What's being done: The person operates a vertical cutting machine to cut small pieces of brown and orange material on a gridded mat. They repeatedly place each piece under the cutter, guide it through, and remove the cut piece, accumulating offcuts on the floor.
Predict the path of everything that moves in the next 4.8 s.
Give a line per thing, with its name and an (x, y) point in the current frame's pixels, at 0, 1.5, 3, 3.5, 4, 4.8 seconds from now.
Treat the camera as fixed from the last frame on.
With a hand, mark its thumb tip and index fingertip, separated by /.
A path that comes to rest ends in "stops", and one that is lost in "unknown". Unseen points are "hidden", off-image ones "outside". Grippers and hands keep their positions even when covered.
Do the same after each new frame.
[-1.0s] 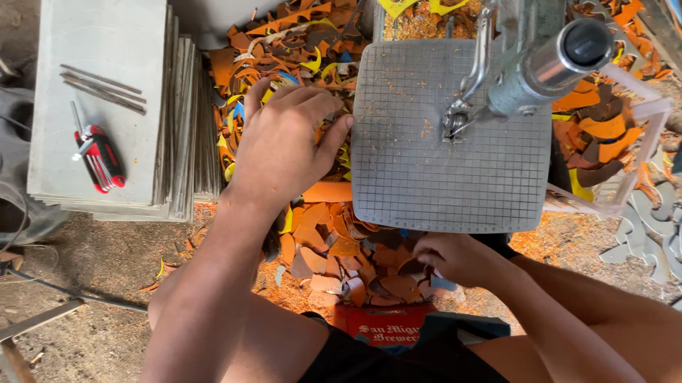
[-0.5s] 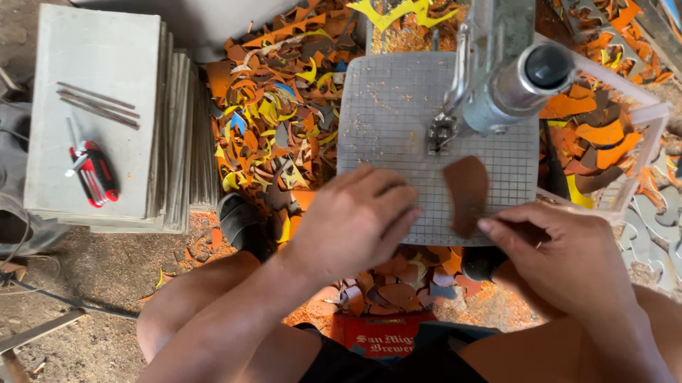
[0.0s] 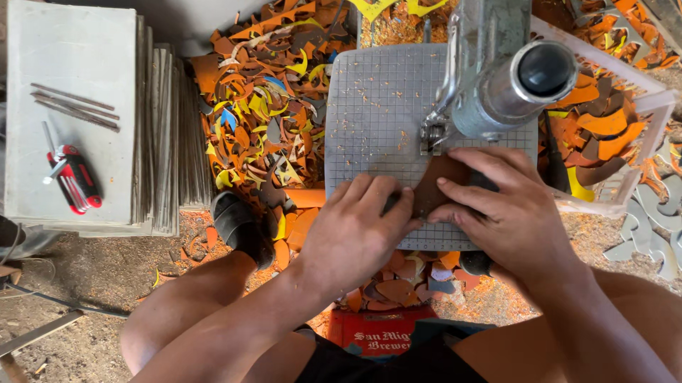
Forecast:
brown curved leather piece: (437, 184) (435, 172) (440, 160) (437, 154) (436, 138) (429, 116)
left hand: (416, 228)/(407, 196) (421, 206)/(406, 180) (446, 190)/(422, 173) (416, 222)/(416, 139) (428, 217)/(417, 129) (429, 206)/(409, 125)
right hand: (449, 218)/(445, 186) (448, 190)/(445, 164) (453, 164)/(463, 137) (421, 191)/(446, 169) (429, 188)/(449, 163) (437, 173)/(457, 120)

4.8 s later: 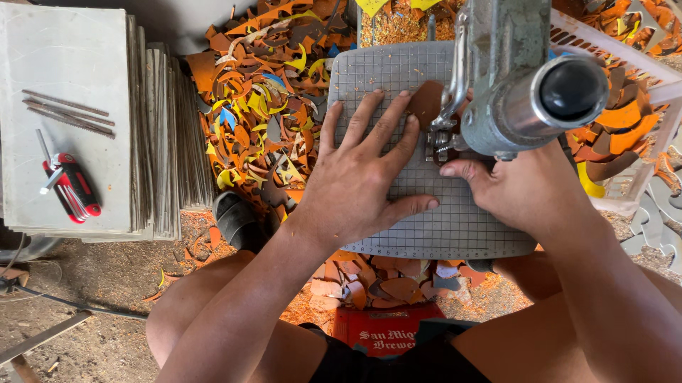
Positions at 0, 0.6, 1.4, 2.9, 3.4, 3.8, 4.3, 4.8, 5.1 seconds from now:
brown curved leather piece: (433, 115) (421, 96) hidden hidden hidden hidden hidden hidden hidden
dark brown curved leather piece: hidden hidden hidden (437, 181) (433, 180) (433, 177) (434, 173) (442, 167) (445, 166)
left hand: (434, 209)/(411, 124) (433, 200)/(405, 118) (358, 164)/(341, 108) (419, 232)/(412, 197) (410, 226)/(408, 193) (414, 224)/(408, 193) (432, 219)/(420, 186) (449, 209)/(432, 177) (455, 197)/(435, 173)
right hand: (441, 173)/(461, 117) (470, 146)/(463, 114) (541, 195)/(546, 173) (437, 216)/(450, 190) (431, 206)/(443, 180) (434, 202)/(441, 179) (444, 191)/(448, 172) (458, 176)/(458, 169) (464, 166)/(460, 158)

